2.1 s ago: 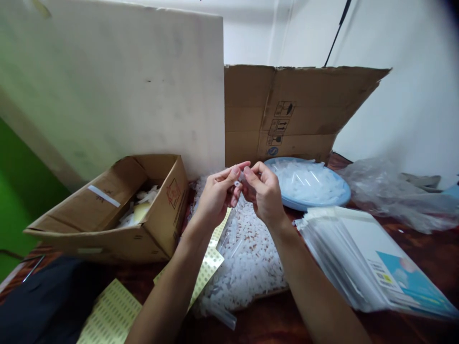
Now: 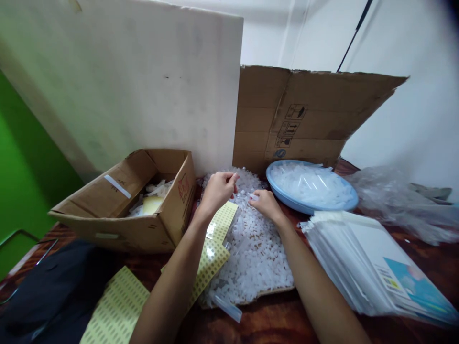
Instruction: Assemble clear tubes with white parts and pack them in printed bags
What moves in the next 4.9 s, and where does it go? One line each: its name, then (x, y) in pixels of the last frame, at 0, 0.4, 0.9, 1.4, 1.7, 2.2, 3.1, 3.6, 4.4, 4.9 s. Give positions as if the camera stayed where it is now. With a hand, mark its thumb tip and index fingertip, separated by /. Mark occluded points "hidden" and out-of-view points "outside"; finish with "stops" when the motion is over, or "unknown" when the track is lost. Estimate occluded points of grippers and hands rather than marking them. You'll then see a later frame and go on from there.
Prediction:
clear plastic tube: (252, 196) (261, 174) (256, 178) (257, 178) (253, 172) (251, 170) (255, 175) (255, 172) (270, 169) (281, 169)
small yellow sticker sheet: (221, 221) (221, 221) (221, 221) (221, 221) (221, 221) (221, 221) (221, 221) (221, 221) (218, 216) (245, 197)
left hand: (240, 175)/(239, 189) (247, 168)/(251, 187) (253, 173)/(246, 167) (269, 186)/(256, 173) (254, 172)/(239, 167) (250, 173)/(232, 171) (249, 176)/(250, 178) (248, 172)/(252, 175) (216, 214)/(213, 202) (247, 189)/(251, 182)
right hand: (250, 201)/(250, 201) (249, 176)/(250, 175) (245, 181)/(242, 169) (248, 184)/(252, 174) (253, 177)/(258, 172) (257, 173)/(256, 171) (263, 164)/(264, 183) (256, 170)/(256, 172) (276, 163)/(279, 166) (267, 170)/(266, 172)

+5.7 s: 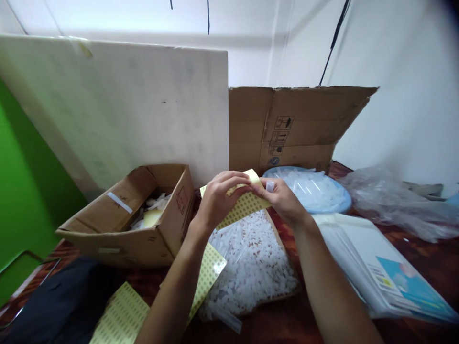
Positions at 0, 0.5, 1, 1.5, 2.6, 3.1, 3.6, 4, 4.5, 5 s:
clear plastic tube: (270, 186) (268, 188) (265, 189) (261, 189) (260, 194) (280, 175) (381, 151) (316, 158) (265, 174) hidden
small yellow sticker sheet: (240, 201) (240, 195) (241, 195) (239, 187) (233, 200) (212, 233) stops
printed clear bag with blue and white card: (385, 264) (385, 264) (385, 264) (385, 264) (385, 264) (385, 264) (385, 264) (249, 186) (242, 189) (219, 173)
white adhesive backing strip: hidden hidden hidden hidden hidden hidden hidden (272, 152) (272, 163) (235, 143)
left hand: (250, 189)/(252, 186) (246, 183)/(247, 186) (241, 183)/(244, 186) (241, 180)/(242, 185) (244, 190)/(240, 177) (264, 208)/(261, 209) unknown
right hand: (251, 187)/(251, 195) (246, 186)/(251, 198) (246, 188)/(250, 198) (245, 186)/(251, 196) (242, 191)/(245, 201) (278, 175)/(266, 172) (364, 157)/(342, 142) (330, 151)/(335, 146) (261, 182)/(257, 180) (241, 248)/(244, 240)

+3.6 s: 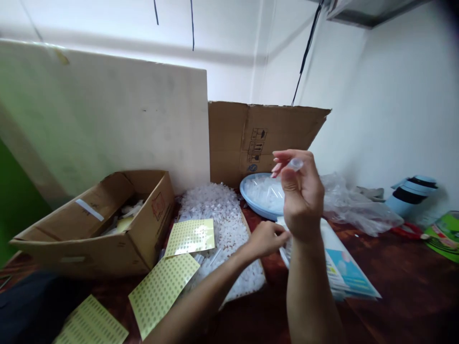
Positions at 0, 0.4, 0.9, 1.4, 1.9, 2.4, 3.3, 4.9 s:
clear plastic tube: (295, 165) (273, 167) (232, 181) hidden hidden hidden hidden hidden
printed clear bag with blue and white card: (339, 260) (220, 192) (216, 195) (194, 180) (210, 192) (218, 199) (226, 212) (228, 220)
white adhesive backing strip: hidden (239, 162) (237, 172) (207, 153) (228, 172) (237, 178) (219, 176) (111, 197)
right hand: (285, 169)/(274, 157) (282, 163)/(288, 158) (229, 189)/(226, 187) (214, 251)/(218, 244) (231, 191)/(233, 187) (231, 192)/(226, 190) (226, 180)/(223, 182) (222, 183)/(218, 190)

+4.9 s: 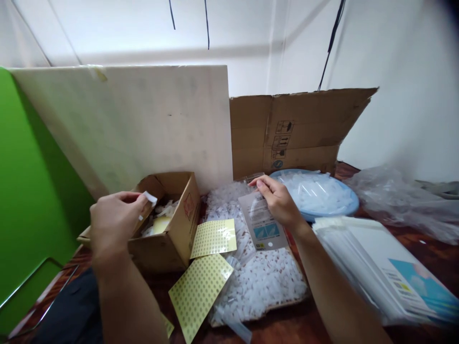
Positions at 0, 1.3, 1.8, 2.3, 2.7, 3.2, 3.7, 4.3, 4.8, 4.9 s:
printed clear bag with blue and white card: (262, 220) (264, 220) (258, 214) (247, 207) (245, 194) (243, 169) (245, 156) (249, 155) stops
white adhesive backing strip: (150, 199) (169, 204) hidden hidden hidden hidden hidden hidden hidden hidden
left hand: (148, 197)/(144, 200) (164, 190)/(157, 182) (232, 196)/(239, 192) (246, 186)/(246, 182) (240, 184)/(236, 177) (235, 183)/(234, 183) (235, 183)/(231, 186) (237, 184)/(233, 184) (238, 182)/(233, 188) (238, 182)/(233, 189)
right hand: (257, 181)/(251, 188) (255, 184)/(250, 190) (257, 179)/(254, 184) (257, 177)/(256, 175) (258, 179)/(259, 178) (263, 178)/(263, 177) (266, 179)/(269, 181) (270, 180)/(275, 184) (272, 179)/(276, 187) (271, 178)/(277, 188)

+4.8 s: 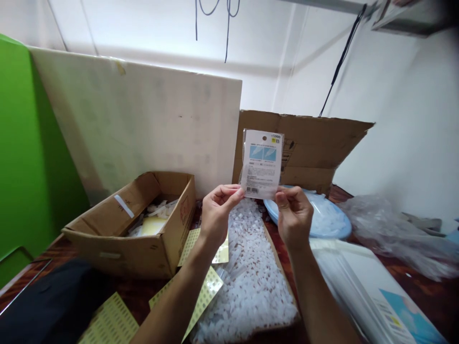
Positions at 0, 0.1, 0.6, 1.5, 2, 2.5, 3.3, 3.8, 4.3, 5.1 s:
printed clear bag with blue and white card: (262, 164) (262, 166) (263, 168) (245, 172) (255, 184) (283, 192) hidden hidden hidden hidden
clear plastic tube: hidden hidden hidden hidden hidden hidden (293, 213) (288, 211) (285, 200) (257, 206)
small white plastic part: hidden hidden hidden hidden hidden hidden hidden hidden (249, 227) (246, 205)
left hand: (245, 192)/(238, 198) (244, 192)/(238, 198) (250, 194)/(234, 189) (241, 194)/(234, 202) (247, 206)/(235, 210) (248, 196)/(250, 202) (263, 239)/(259, 245) (266, 303)/(266, 286) (258, 230)/(255, 232) (251, 201)/(246, 205)
right hand: (278, 194)/(280, 202) (277, 193)/(280, 203) (275, 192)/(280, 205) (275, 194)/(275, 198) (271, 202)/(269, 211) (302, 197)/(284, 182) (290, 209)/(288, 209) (286, 214)/(284, 210) (274, 197)/(279, 191) (253, 205)/(253, 205)

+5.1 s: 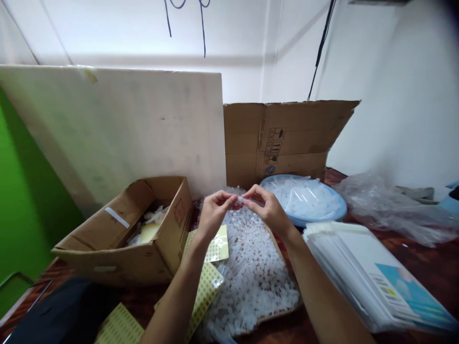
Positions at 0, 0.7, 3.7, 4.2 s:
clear plastic tube: (247, 201) (246, 204) (272, 184) (252, 198)
small white plastic part: (237, 201) (236, 204) (215, 186) (220, 190)
left hand: (240, 197)/(237, 200) (242, 203)/(238, 205) (224, 190)/(215, 178) (230, 196)/(220, 183)
right hand: (242, 200)/(243, 200) (241, 204)/(246, 206) (258, 200)/(250, 185) (243, 203)/(238, 186)

